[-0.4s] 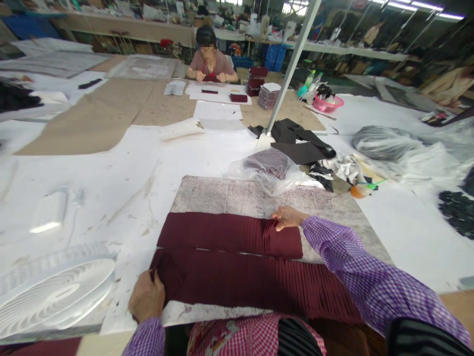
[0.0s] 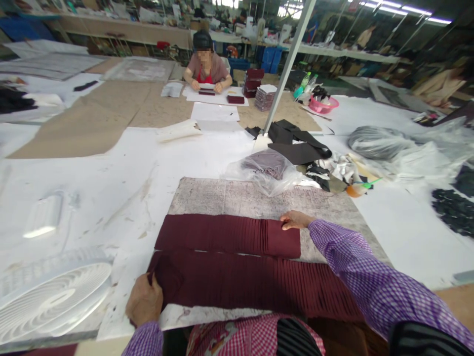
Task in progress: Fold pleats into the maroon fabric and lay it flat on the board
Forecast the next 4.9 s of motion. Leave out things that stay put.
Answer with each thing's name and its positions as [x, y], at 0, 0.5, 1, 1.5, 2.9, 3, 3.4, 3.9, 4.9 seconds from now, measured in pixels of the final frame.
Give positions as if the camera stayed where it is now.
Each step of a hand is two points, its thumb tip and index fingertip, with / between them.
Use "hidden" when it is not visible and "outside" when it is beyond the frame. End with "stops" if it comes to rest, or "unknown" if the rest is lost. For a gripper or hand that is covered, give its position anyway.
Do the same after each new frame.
right hand: [281, 228]/[285, 227] [281, 228]/[285, 227] [271, 227]/[265, 221] [266, 230]/[262, 224] [286, 229]/[290, 230] [286, 229]/[290, 230] [287, 229]/[290, 229] [294, 230]/[295, 229] [293, 231]/[295, 230]

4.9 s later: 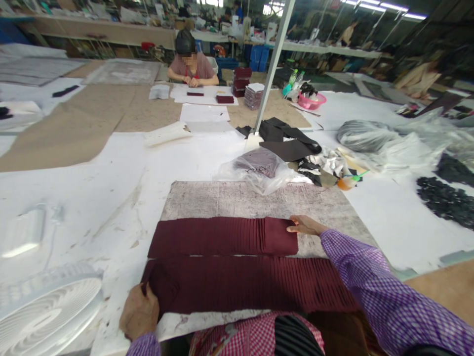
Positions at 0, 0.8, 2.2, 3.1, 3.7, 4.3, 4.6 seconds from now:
right hand: [288, 227]/[290, 227] [285, 234]/[287, 234] [275, 225]/[280, 222] [282, 229]/[284, 228] [284, 228]/[284, 221] stops

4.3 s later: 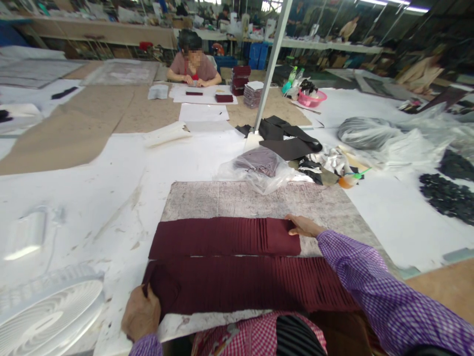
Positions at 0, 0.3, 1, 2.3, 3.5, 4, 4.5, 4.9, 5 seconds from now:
right hand: [287, 229]/[286, 222] [288, 229]/[286, 222] [290, 227]/[289, 221] [268, 221]/[266, 217] [283, 239]/[279, 236] [278, 238]/[273, 234] [266, 231]/[266, 219] [229, 232]/[232, 215] [212, 235]/[216, 216]

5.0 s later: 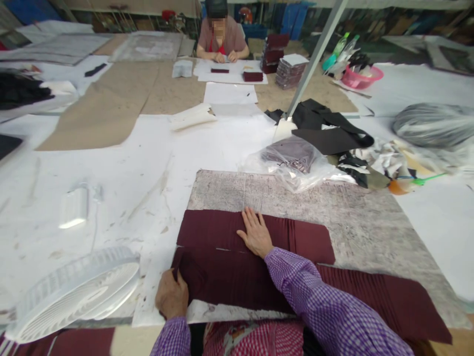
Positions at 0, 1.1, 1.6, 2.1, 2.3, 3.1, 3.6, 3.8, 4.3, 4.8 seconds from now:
small stack of maroon fabric pieces: [190, 272] [188, 273] [167, 311] outside hidden hidden hidden hidden hidden hidden
left hand: [176, 270]/[173, 269] [178, 272]/[174, 269] [159, 304]/[163, 295] outside unknown
right hand: [238, 230]/[242, 211] [307, 231]/[315, 221] [243, 274]/[239, 249] unknown

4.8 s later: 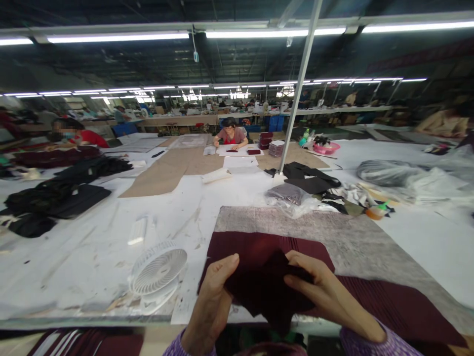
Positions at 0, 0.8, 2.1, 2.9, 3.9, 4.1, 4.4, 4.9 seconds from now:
small stack of maroon fabric pieces: [267, 287] [269, 279] [251, 289] [253, 292] [254, 289] [253, 289] [253, 283] [254, 269]
left hand: [239, 254]/[250, 249] [250, 281]/[254, 247] [242, 270]/[245, 250] [223, 256]/[231, 259] [247, 271]/[243, 244] [249, 273]/[246, 247] [247, 267]/[244, 242] [251, 253]/[241, 235]
right hand: [283, 275]/[286, 281] [277, 262]/[269, 254] [261, 268]/[256, 253] [261, 272]/[255, 256] [264, 262]/[271, 267] [264, 259]/[271, 265] [268, 257]/[270, 236] [266, 252]/[268, 257]

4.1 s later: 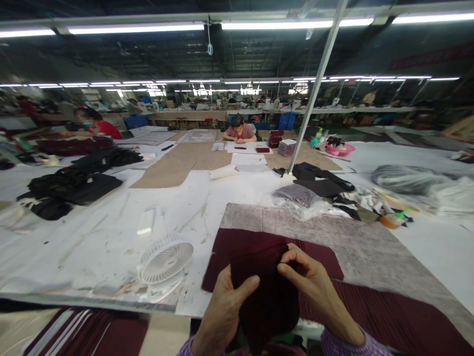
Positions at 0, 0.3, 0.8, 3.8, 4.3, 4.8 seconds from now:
small stack of maroon fabric pieces: [265, 293] [265, 287] [265, 271] hidden hidden hidden
left hand: [262, 276]/[259, 248] [260, 269]/[256, 242] [262, 255]/[252, 235] [214, 277]/[202, 269] stops
right hand: [277, 262]/[284, 269] [281, 261]/[283, 238] [277, 255]/[279, 259] [317, 246]/[313, 239] [308, 246]/[304, 242] [321, 248]/[323, 245]

